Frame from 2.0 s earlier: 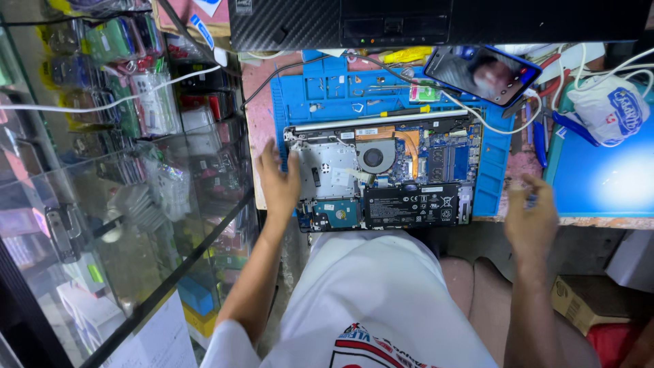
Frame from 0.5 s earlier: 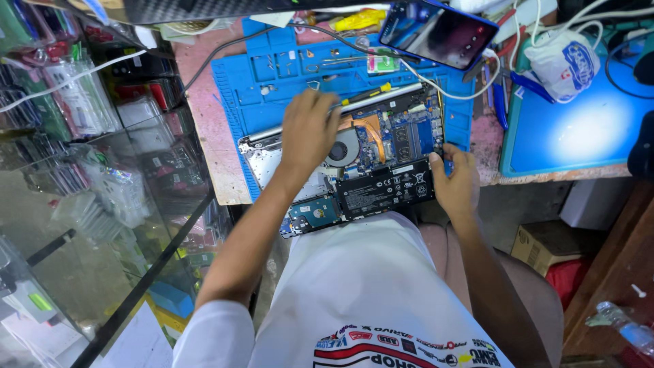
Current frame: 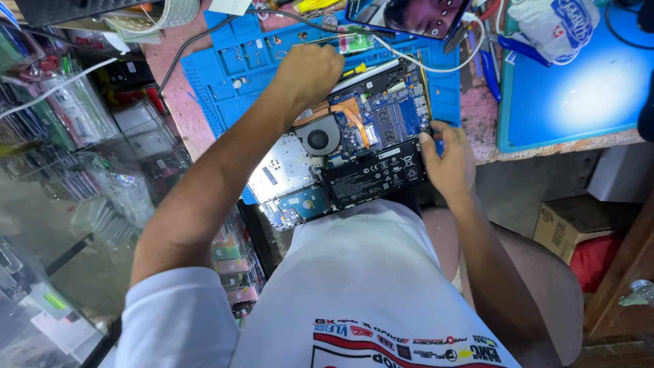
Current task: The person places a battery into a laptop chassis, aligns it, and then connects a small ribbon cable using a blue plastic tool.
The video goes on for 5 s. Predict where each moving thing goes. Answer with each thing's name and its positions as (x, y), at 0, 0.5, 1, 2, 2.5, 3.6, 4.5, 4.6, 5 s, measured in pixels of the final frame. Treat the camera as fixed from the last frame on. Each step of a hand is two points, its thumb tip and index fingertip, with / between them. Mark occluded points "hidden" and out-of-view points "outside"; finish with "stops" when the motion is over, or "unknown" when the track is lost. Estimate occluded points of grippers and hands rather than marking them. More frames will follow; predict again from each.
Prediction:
open laptop chassis with battery: (339, 145) (339, 145) (340, 146) (328, 148) (331, 152) (338, 166) (337, 169) (339, 169) (344, 164)
small blue screwdriver: (438, 144) (442, 167) (452, 203) (460, 181) (454, 181) hidden (432, 241) (431, 241) (439, 234)
yellow and black screwdriver: (347, 74) (345, 72) (303, 41) (280, 31) stops
thin metal pry tool: (424, 78) (424, 78) (424, 78) (424, 78) (424, 78) (424, 78) (354, 66) (346, 65) (314, 59)
left hand: (330, 70)/(331, 70) (324, 76)/(324, 78) (283, 56)/(287, 36) (229, 150)/(225, 149) (214, 138)/(221, 148) (244, 148)/(242, 157) (408, 91)/(415, 83) (399, 89)/(404, 81) (294, 74)/(288, 69)
right hand: (424, 136)/(434, 123) (426, 160)/(436, 153) (441, 170)/(441, 174) (449, 166)/(462, 154) (446, 162)/(445, 161) (442, 184)/(430, 197) (441, 192)/(426, 202) (440, 193)/(426, 203) (449, 184)/(434, 194)

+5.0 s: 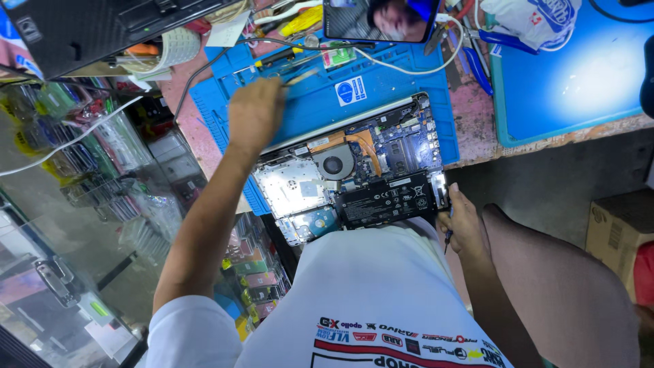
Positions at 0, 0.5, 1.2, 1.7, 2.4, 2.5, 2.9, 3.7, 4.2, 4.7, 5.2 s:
small blue screwdriver: (448, 238) (451, 223) (453, 226) (456, 224) (469, 203) (472, 198) (480, 186) hidden hidden hidden hidden
left hand: (285, 93)/(279, 88) (238, 67)/(228, 66) (252, 62)/(251, 59) (289, 83)/(282, 71) (259, 53)/(255, 50) (252, 57)/(249, 54) (195, 114)/(192, 108) (256, 160)/(237, 157) (220, 137)/(211, 125) (207, 115)/(191, 91) (196, 109)/(186, 90)
right hand: (455, 186)/(441, 197) (461, 171)/(449, 175) (463, 167)/(446, 175) (462, 162)/(452, 176) (465, 167)/(450, 179) (466, 167)/(453, 180) (466, 167)/(470, 171) (456, 168)/(461, 170) (462, 160)/(464, 168) (458, 167)/(459, 176) (457, 166)/(458, 170)

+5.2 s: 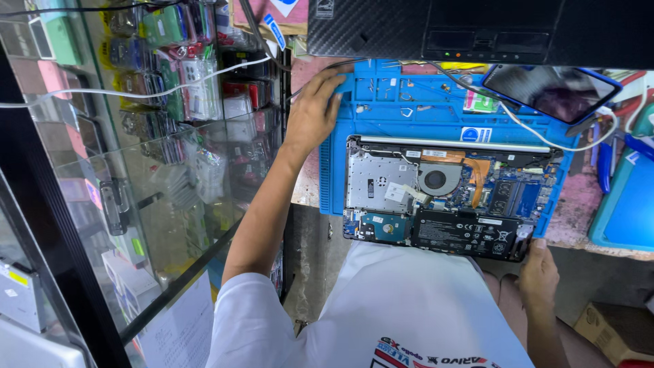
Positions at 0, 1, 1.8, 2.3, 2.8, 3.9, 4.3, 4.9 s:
open laptop chassis with battery: (446, 198) (446, 198) (446, 198) (446, 198) (446, 198) (435, 194) (431, 191) (422, 178)
small blue screwdriver: hidden hidden (515, 296) (514, 285) (509, 290) (552, 231) (543, 224) (537, 224)
left hand: (339, 97)/(342, 76) (360, 116)/(359, 106) (348, 106)/(349, 100) (351, 119)/(351, 113) (373, 117)/(369, 110) (351, 174)/(347, 169) (342, 170)/(343, 168) (329, 162)/(335, 157)
right hand: (540, 240)/(529, 242) (540, 253)/(530, 254) (507, 287)/(513, 288) (493, 277)/(506, 292) (502, 272)/(499, 286) (547, 216)/(539, 217) (532, 211)/(538, 208) (519, 212)/(542, 202)

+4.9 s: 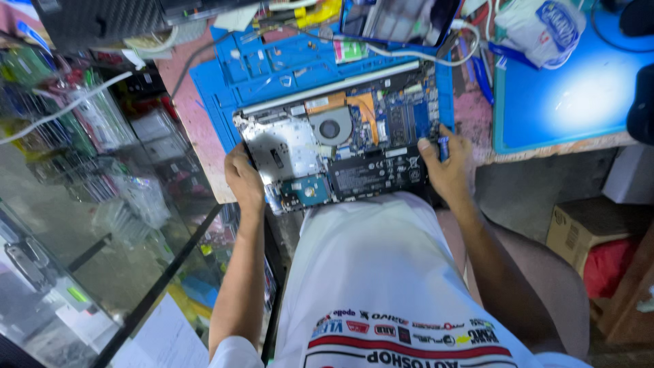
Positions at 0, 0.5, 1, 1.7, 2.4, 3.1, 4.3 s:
small blue screwdriver: (443, 149) (477, 166) (480, 188) (496, 191) (510, 190) (481, 159) (470, 143)
left hand: (234, 152)/(241, 145) (255, 167)/(260, 169) (295, 165)/(298, 159) (322, 170)/(324, 164) (327, 171)/(326, 166) (324, 179)/(320, 176) (228, 168)/(221, 166)
right hand: (422, 143)/(445, 127) (462, 156)/(462, 152) (471, 178)/(467, 172) (497, 189)/(490, 177) (509, 192)/(504, 176) (482, 161)/(491, 151) (472, 143)/(485, 133)

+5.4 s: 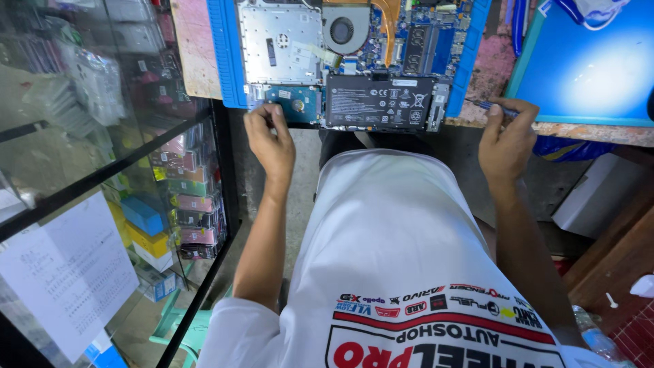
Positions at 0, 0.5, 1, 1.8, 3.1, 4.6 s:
small blue screwdriver: (497, 108) (494, 107) (497, 120) (464, 183) (503, 104) (508, 104)
left hand: (276, 109)/(274, 111) (331, 149)/(329, 150) (357, 146)/(352, 148) (349, 130)/(343, 129) (318, 132)/(317, 129) (332, 79)/(329, 66)
right hand: (497, 106)/(508, 104) (491, 109)/(506, 98) (491, 122)/(508, 116) (445, 143)/(445, 109) (503, 111)/(512, 99) (503, 102)/(513, 103)

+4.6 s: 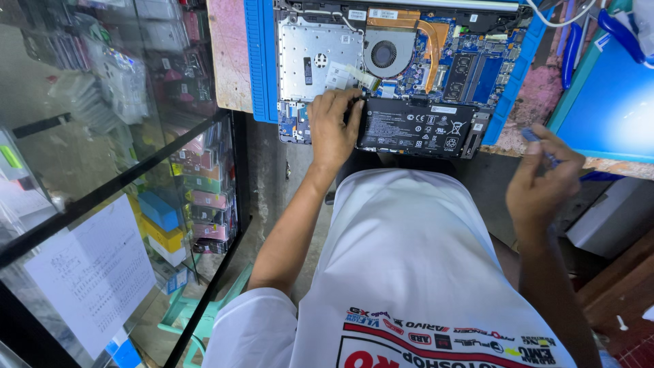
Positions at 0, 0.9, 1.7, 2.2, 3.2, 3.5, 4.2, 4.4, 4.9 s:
small blue screwdriver: (540, 146) (382, 104) hidden hidden (468, 145) (497, 167) (475, 157) stops
left hand: (361, 105)/(359, 93) (357, 122)/(364, 93) (371, 112)/(373, 98) (367, 114)/(371, 93) (360, 111)/(369, 94) (378, 115)/(382, 101) (356, 110)/(352, 88) (351, 112)/(352, 91) (361, 100)/(362, 97)
right hand: (535, 143)/(545, 145) (386, 113)/(393, 106) (381, 117)/(383, 114) (376, 114)/(377, 112) (469, 144)/(470, 141) (490, 157)/(491, 157) (475, 153)/(474, 150) stops

